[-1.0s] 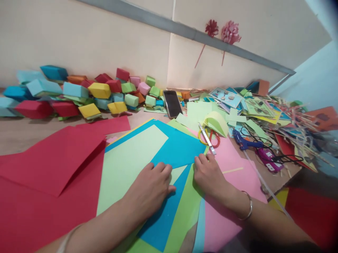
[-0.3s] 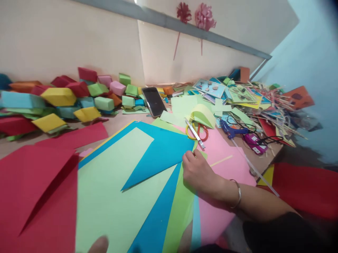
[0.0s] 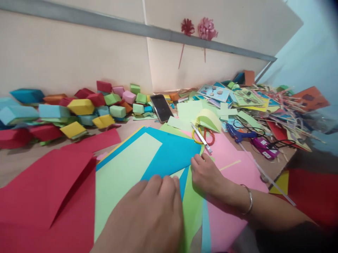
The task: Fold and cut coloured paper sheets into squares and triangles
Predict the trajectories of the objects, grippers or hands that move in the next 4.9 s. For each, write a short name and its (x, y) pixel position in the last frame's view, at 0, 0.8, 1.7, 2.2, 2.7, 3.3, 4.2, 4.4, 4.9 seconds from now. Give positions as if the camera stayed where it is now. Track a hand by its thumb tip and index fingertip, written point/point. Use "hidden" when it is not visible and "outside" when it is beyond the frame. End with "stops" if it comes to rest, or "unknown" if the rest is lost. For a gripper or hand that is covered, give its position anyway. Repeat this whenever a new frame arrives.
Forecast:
folded blue paper sheet: (169, 159) (169, 160) (162, 154) (166, 151) (168, 150) (167, 152) (158, 157) (150, 159) (145, 161)
metal craft knife: (201, 138) (201, 138) (201, 138) (201, 138) (201, 138) (201, 138) (199, 135) (199, 135) (187, 153)
left hand: (160, 210)/(169, 195) (142, 198)/(159, 194) (151, 162)/(150, 163) (155, 161)/(143, 146) (159, 169)/(170, 165) (145, 177)/(156, 171) (162, 168)/(168, 158) (162, 170)/(167, 154) (160, 169)/(164, 158)
right hand: (193, 167)/(196, 174) (192, 161)/(195, 169) (192, 162)/(190, 165) (190, 162)/(189, 164) (182, 168)/(177, 165) (189, 168)/(193, 173) (202, 144)/(200, 138) (207, 143)/(203, 140) (205, 150)/(192, 151)

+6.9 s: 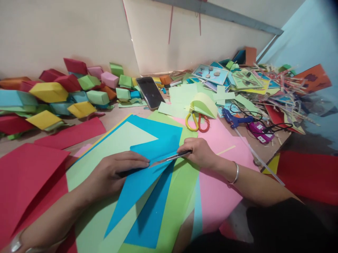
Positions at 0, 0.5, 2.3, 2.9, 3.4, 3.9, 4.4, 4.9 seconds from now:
folded blue paper sheet: (148, 166) (142, 148) (148, 148) (148, 143) (137, 146) (133, 148) stops
metal craft knife: (172, 158) (177, 147) (170, 147) (177, 145) (185, 136) (185, 143) (178, 151) (181, 151)
left hand: (138, 170)/(150, 167) (142, 157)/(133, 163) (104, 182)/(124, 178) (165, 164)/(166, 155) (161, 152)/(163, 142) (158, 153)/(159, 147) (161, 151)/(167, 147) (161, 151)/(167, 147)
right hand: (179, 153)/(176, 154) (180, 150)/(183, 155) (178, 150)/(182, 149) (182, 147)/(185, 148) (198, 137)/(194, 138) (194, 142)/(186, 141) (188, 150)/(181, 151) (191, 151)/(184, 153)

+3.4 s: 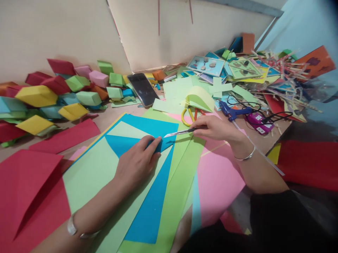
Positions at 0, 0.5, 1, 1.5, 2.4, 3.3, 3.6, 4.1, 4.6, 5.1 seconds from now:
folded blue paper sheet: (132, 145) (128, 148) (126, 149) (126, 149) (126, 149) (126, 149) (127, 149) (126, 152) (131, 152) (132, 152)
metal craft knife: (181, 132) (182, 140) (175, 148) (177, 148) (176, 151) (172, 154) (169, 155) (171, 151) (171, 152) (170, 155)
left hand: (157, 150)/(159, 139) (154, 151)/(156, 145) (157, 149)/(163, 144) (157, 149)/(164, 144) (157, 150)/(164, 145) (157, 151)/(164, 146) (157, 150)/(164, 146) (156, 146)/(162, 144) (154, 161)/(158, 150) (154, 161)/(158, 150)
right hand: (194, 132)/(190, 134) (191, 138)/(183, 137) (184, 146)/(178, 148) (188, 147)/(181, 149) (186, 151)/(181, 155) (180, 155)/(177, 156) (173, 159)/(176, 159) (185, 151)/(174, 155) (176, 155)/(174, 153) (175, 158)/(180, 157)

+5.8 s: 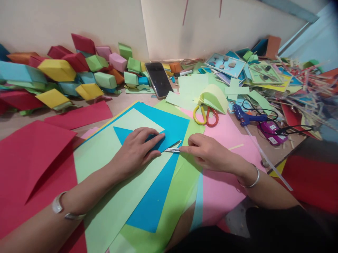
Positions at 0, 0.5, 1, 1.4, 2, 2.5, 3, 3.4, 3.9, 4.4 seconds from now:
folded blue paper sheet: (141, 141) (141, 141) (142, 141) (142, 141) (141, 142) (141, 142) (141, 141) (149, 141) (148, 137) (155, 126)
metal craft knife: (175, 150) (169, 153) (168, 157) (161, 159) (155, 164) (151, 166) (137, 189) (184, 125) (180, 124) (181, 124)
left hand: (163, 153)/(165, 136) (160, 149)/(165, 138) (158, 146)/(165, 139) (158, 146)/(165, 138) (158, 147)/(165, 138) (159, 147)/(165, 138) (158, 146)/(165, 138) (155, 147)/(159, 132) (110, 125)/(131, 120) (136, 131)/(137, 115)
right hand: (189, 150)/(181, 153) (175, 156)/(175, 155) (175, 158)/(184, 160) (170, 162)/(169, 163) (162, 168)/(159, 166) (156, 170)/(155, 167) (146, 188)/(160, 181) (192, 130)/(188, 129) (178, 137)/(174, 141) (180, 138)/(178, 139)

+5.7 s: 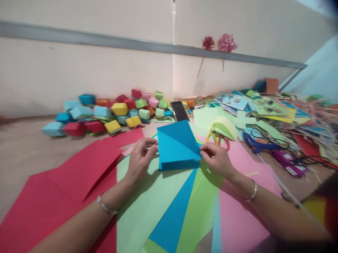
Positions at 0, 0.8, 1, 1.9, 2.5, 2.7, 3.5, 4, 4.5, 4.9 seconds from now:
folded blue paper sheet: (177, 143) (170, 149) (167, 148) (162, 147) (166, 152) (166, 152) (169, 153) (163, 154) stops
metal craft knife: (201, 146) (196, 146) (198, 149) (202, 145) (201, 139) (200, 143) (195, 155) (194, 161) (194, 166) (194, 168)
left hand: (157, 145)/(156, 144) (160, 146)/(150, 138) (158, 144)/(148, 135) (156, 143)/(138, 129) (160, 148)/(144, 131) (159, 147)/(143, 132) (165, 152)/(163, 149) (177, 165)/(182, 160) (179, 174)/(187, 162) unknown
right hand: (201, 152)/(199, 153) (197, 153)/(196, 152) (201, 157)/(200, 154) (210, 148)/(202, 146) (213, 142)/(205, 139) (209, 144)/(201, 142) (201, 154)/(195, 155) (202, 160)/(196, 163) (202, 165)/(196, 168) (203, 170)/(201, 173)

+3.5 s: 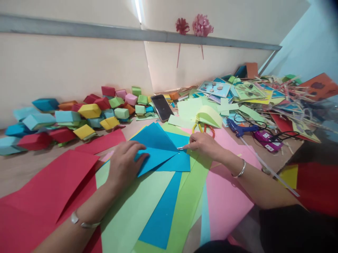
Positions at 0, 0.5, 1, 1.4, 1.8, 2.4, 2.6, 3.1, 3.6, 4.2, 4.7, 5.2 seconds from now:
folded blue paper sheet: (153, 151) (147, 153) (148, 155) (148, 156) (148, 156) (148, 156) (148, 157) (149, 157) (147, 158) (147, 161) (148, 162) (151, 158)
metal craft knife: (183, 148) (182, 155) (182, 160) (182, 162) (181, 162) (181, 163) (179, 165) (176, 171) (166, 181) (159, 188) (146, 224) (178, 139)
left hand: (149, 151)/(147, 148) (164, 161)/(169, 156) (167, 170)/(175, 156) unknown
right hand: (189, 146)/(182, 148) (189, 152)/(184, 156) (189, 157)/(184, 161) (190, 162)/(189, 165) (190, 162)/(186, 165) (191, 163)/(182, 165) (187, 167)/(181, 167) (177, 175)/(186, 175) (167, 189)/(164, 185) (161, 195)/(158, 192) (151, 224)/(159, 215) (184, 150)/(181, 153)

